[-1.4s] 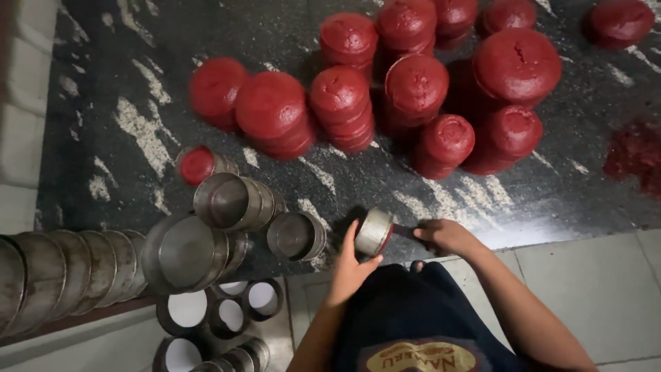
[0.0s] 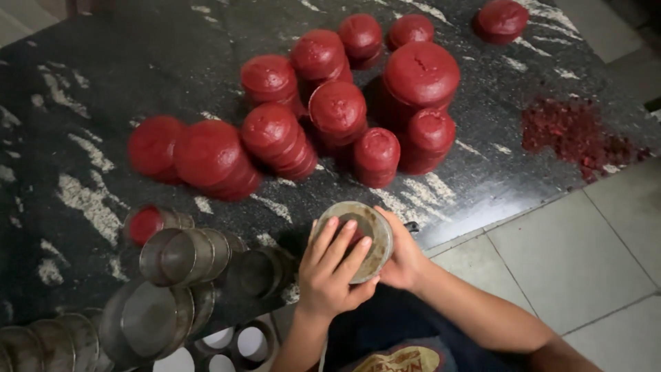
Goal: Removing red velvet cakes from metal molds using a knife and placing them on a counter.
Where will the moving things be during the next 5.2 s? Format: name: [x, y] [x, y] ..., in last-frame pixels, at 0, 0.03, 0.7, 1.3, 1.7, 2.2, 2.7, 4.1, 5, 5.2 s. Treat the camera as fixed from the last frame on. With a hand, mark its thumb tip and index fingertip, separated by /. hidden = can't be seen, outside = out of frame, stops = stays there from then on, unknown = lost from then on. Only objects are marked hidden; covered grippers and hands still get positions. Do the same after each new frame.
round metal cake mold: [352, 242] [352, 242] [286, 267] [273, 283] [239, 292] [238, 270] stops
small red velvet cake: hidden hidden [473, 164] [461, 137] stops
black-handled knife: [410, 227] [410, 227] [410, 227] [410, 227] [299, 288] [290, 277] [264, 255] hidden [429, 165] [417, 154]
small metal mold with red cake: [146, 225] [146, 225] [146, 225] [146, 225] [146, 225] [146, 225] [155, 218] [52, 221] [346, 210] [349, 209]
left hand: [375, 272]/[366, 239] [375, 272]/[366, 239] [247, 297]/[272, 257] [245, 304]/[237, 287] [211, 314]/[218, 305] [147, 314]/[157, 305] [144, 231]/[152, 243] [23, 265]/[48, 244] [354, 212]/[338, 187] [359, 214]/[341, 186]
right hand: [378, 208]/[352, 215] [379, 209]/[351, 216] [485, 150]/[481, 149] [433, 197]/[444, 185] [397, 248]/[389, 225] [394, 258]/[387, 231] [374, 266]/[377, 249] [356, 236]/[356, 212] [412, 236]/[410, 215] [402, 230]/[400, 211]

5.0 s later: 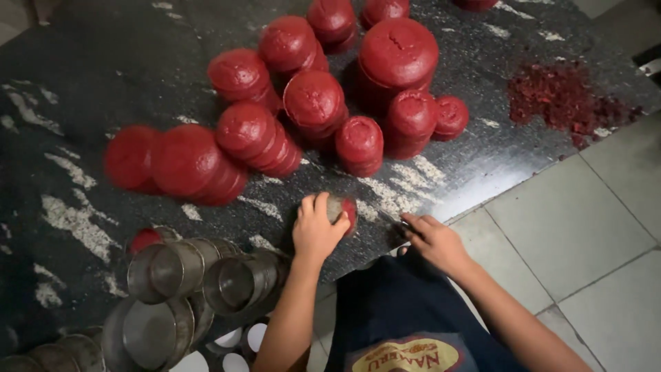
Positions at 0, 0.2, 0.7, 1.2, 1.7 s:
black-handled knife: [395, 220] [380, 213] [369, 219] [362, 216] [356, 230]
small metal mold with red cake: [337, 215] [340, 214] [346, 238] [343, 229] [336, 236]
left hand: [345, 216]/[326, 192] [351, 217]/[329, 191] [357, 260]/[341, 229] [356, 236]/[338, 208] [353, 240]/[328, 214]
right hand: [408, 233]/[403, 212] [396, 229]/[393, 209] [375, 226]/[373, 213] [370, 224]/[369, 210] [365, 239]/[361, 224]

